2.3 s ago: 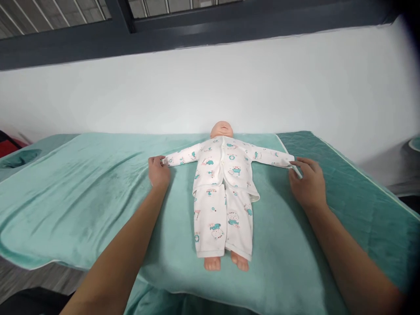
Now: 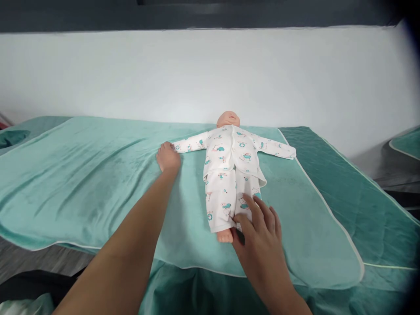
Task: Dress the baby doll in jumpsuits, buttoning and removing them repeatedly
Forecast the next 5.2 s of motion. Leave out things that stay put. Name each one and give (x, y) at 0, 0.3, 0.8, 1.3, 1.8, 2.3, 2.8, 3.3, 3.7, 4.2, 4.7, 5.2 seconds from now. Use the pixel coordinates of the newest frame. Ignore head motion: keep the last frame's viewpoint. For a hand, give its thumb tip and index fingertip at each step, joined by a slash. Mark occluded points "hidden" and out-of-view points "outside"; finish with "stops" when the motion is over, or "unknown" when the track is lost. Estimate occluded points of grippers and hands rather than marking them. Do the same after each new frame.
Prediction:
left hand: (171, 151)/(174, 147) (171, 152)/(174, 147) (172, 179)/(171, 172) (222, 238)/(219, 231) (208, 240)/(209, 238) (243, 234)/(252, 225) (236, 235)/(243, 234) (228, 241)/(235, 231) (222, 240)/(226, 230) (220, 240)/(225, 238) (224, 237)/(228, 227) (199, 206)/(200, 200)
right hand: (236, 225)/(236, 223) (237, 233)/(235, 227) (239, 236)/(238, 229) (241, 239)/(239, 241) (257, 244)/(254, 227) (258, 232)/(261, 232) (265, 238)/(264, 238) (263, 241)/(262, 238) (249, 244)/(247, 224) (242, 241)/(236, 239) (242, 242)/(237, 239) (263, 230)/(262, 217)

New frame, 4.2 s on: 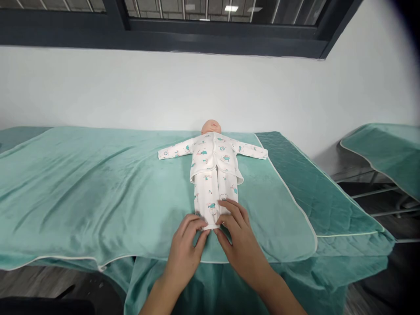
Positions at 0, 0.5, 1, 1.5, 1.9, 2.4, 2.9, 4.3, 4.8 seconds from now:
left hand: (205, 230)/(209, 227) (209, 228)/(211, 219) (186, 203)/(187, 198) (199, 153)/(200, 153) (199, 150)/(196, 148) (197, 155)/(193, 156) (210, 166)/(215, 161) (113, 254)/(116, 253) unknown
right hand: (222, 228)/(217, 226) (223, 229)/(219, 226) (239, 217)/(237, 207) unknown

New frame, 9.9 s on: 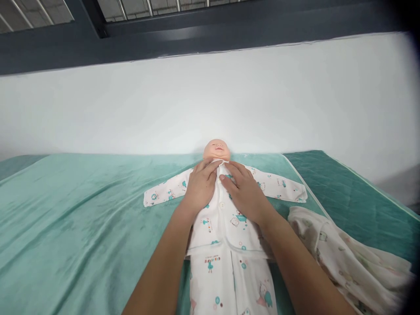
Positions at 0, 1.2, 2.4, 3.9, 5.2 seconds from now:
left hand: (214, 169)/(223, 162) (217, 177)/(223, 179) (227, 181)/(231, 190) (221, 207)/(221, 208) (219, 208)/(222, 208)
right hand: (223, 177)/(222, 165) (228, 180)/(226, 183) (237, 172)/(234, 187) (227, 206)/(225, 201) (224, 205)/(226, 200)

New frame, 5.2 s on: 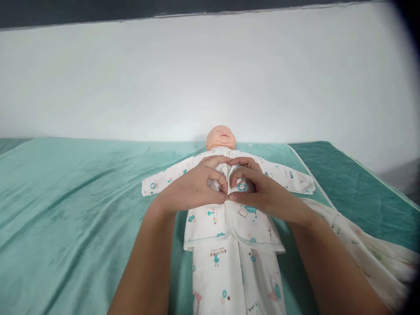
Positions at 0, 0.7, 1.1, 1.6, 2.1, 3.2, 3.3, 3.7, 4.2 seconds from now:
white baby jacket with teal prints: (227, 196) (229, 197) (227, 196) (207, 195) (192, 206) (188, 207) (188, 207) (185, 203) (186, 207)
left hand: (227, 199)/(230, 200) (237, 201)/(235, 187) (226, 171)/(230, 163) (202, 160)/(200, 162) (205, 157)/(204, 159) (192, 161)/(200, 155) (191, 160)/(199, 155) (180, 164)/(190, 158) (188, 171)/(201, 156)
right hand: (232, 196)/(233, 191) (231, 186)/(238, 185) (236, 174)/(240, 164) (261, 162)/(264, 165) (248, 163)/(250, 156) (257, 161)/(249, 155) (260, 160)/(252, 155) (271, 160)/(263, 153) (257, 171)/(249, 159)

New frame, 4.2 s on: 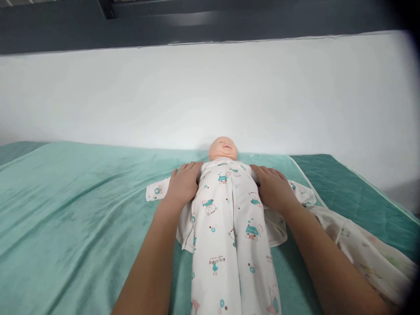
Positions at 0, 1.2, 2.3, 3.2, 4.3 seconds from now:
baby doll: (228, 220) (227, 219) (244, 225) (244, 229) (232, 220)
white baby jacket with teal prints: (188, 214) (185, 217) (193, 211) (194, 214) (270, 206)
white baby pants with teal prints: (233, 243) (229, 257) (244, 273) (246, 278) (239, 257)
left hand: (191, 179)/(204, 165) (184, 176)/(188, 168) (179, 175)/(191, 168) (195, 182)/(192, 174) (224, 182)/(235, 175)
right hand: (259, 182)/(251, 169) (196, 176)/(194, 168) (205, 177)/(200, 172) (202, 179)/(198, 174) (275, 179)/(270, 173)

